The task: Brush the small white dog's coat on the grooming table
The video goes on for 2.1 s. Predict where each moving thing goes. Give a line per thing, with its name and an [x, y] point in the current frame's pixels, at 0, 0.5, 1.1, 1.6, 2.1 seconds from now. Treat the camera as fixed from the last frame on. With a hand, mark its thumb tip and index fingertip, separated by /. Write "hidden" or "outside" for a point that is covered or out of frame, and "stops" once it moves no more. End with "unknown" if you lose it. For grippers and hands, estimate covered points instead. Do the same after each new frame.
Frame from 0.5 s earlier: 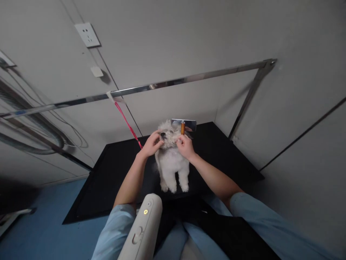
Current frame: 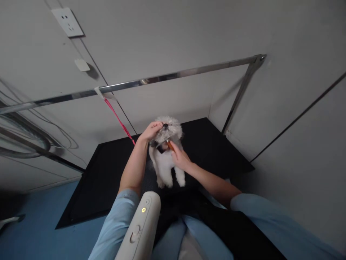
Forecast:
slicker brush with orange handle: [168, 144] [167, 163] [169, 156] [169, 142] [168, 146]
right hand: [172, 160]/[169, 150] [164, 161]/[167, 165] [167, 155]/[169, 161] [167, 151]/[169, 156] [166, 152]/[168, 158]

